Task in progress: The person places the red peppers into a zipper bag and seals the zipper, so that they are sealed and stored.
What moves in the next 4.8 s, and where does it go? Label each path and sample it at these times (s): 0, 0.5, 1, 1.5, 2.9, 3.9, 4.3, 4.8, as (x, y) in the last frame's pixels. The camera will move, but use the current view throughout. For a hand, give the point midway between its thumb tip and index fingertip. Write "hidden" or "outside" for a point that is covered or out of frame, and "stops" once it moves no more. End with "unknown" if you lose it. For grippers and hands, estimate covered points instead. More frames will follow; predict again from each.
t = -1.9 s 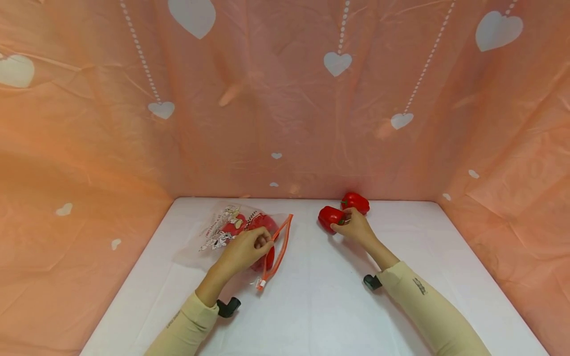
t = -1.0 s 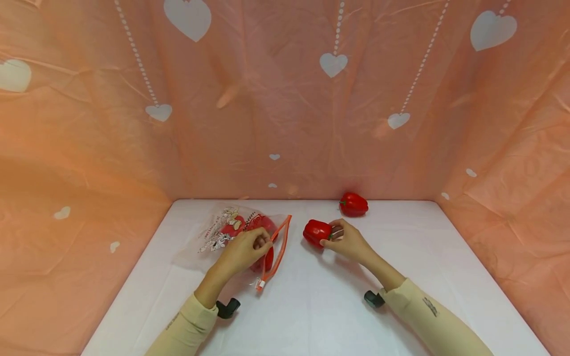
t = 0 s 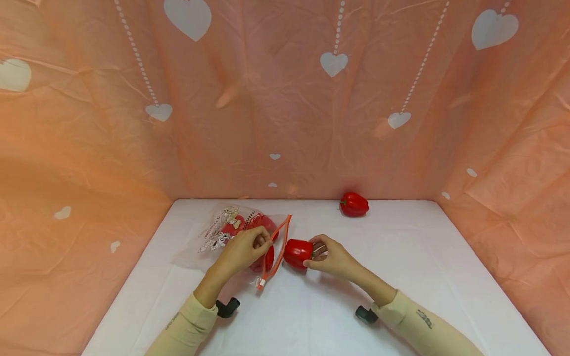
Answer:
red bell pepper: (298, 253) (292, 257) (288, 259) (280, 259) (271, 258) (266, 258) stops
right hand: (304, 255) (298, 259) (293, 260) (286, 259) (277, 257) (274, 256) (290, 249) (317, 230)

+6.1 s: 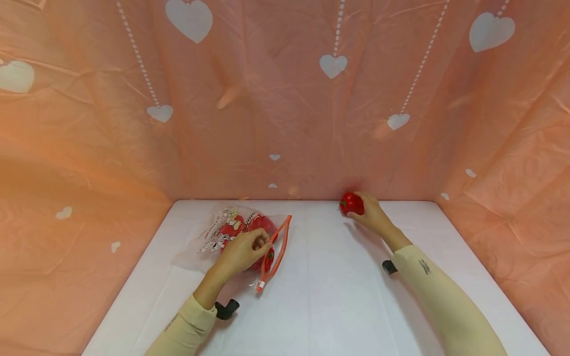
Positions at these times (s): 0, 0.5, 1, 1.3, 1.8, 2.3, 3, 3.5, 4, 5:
red bell pepper: (354, 205) (354, 205) (352, 206) (345, 209) (335, 215) (325, 224) (310, 236) (300, 244) (290, 251) (286, 250)
right hand: (348, 204) (350, 203) (349, 205) (343, 208) (334, 213) (325, 222) (311, 234) (302, 242) (293, 245) (293, 253)

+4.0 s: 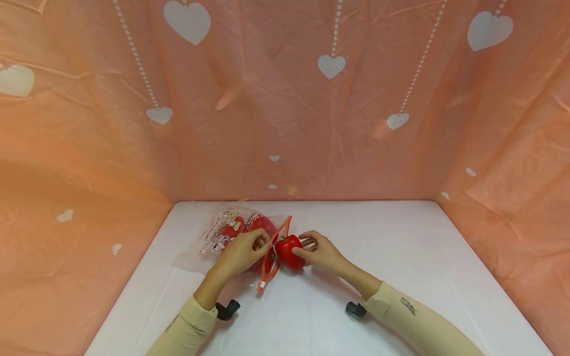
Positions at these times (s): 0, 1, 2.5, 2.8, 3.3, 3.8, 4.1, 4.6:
red bell pepper: (290, 251) (286, 250) (276, 247) (274, 246) (270, 244) (267, 242) stops
right hand: (293, 246) (293, 253) (279, 250) (277, 249) (274, 249) (271, 247) (271, 248) (279, 249)

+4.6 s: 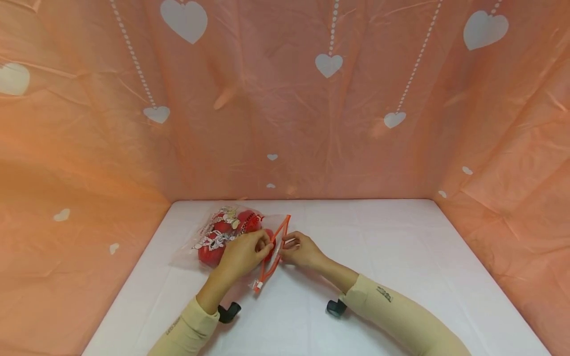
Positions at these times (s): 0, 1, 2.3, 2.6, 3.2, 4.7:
left hand: (266, 248) (248, 275) (241, 296) (241, 298) (247, 291) (247, 286)
right hand: (277, 248) (270, 279) (255, 291) (254, 291) (254, 290) (250, 287)

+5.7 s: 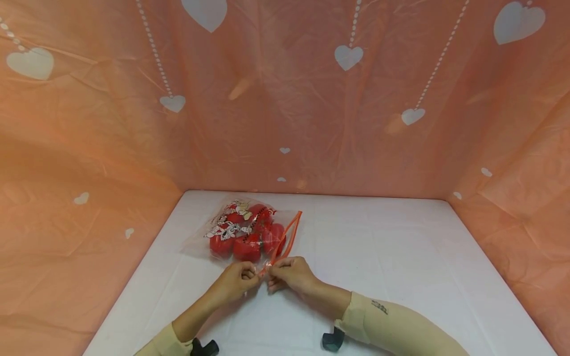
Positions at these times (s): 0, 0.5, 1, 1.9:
right hand: (264, 273) (268, 266) (269, 260) (276, 249)

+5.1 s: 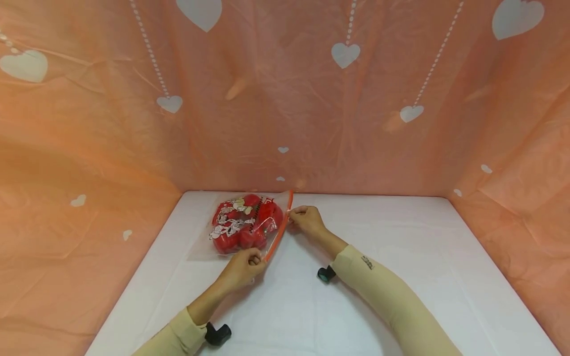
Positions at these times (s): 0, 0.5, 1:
right hand: (285, 215) (295, 206) (300, 204)

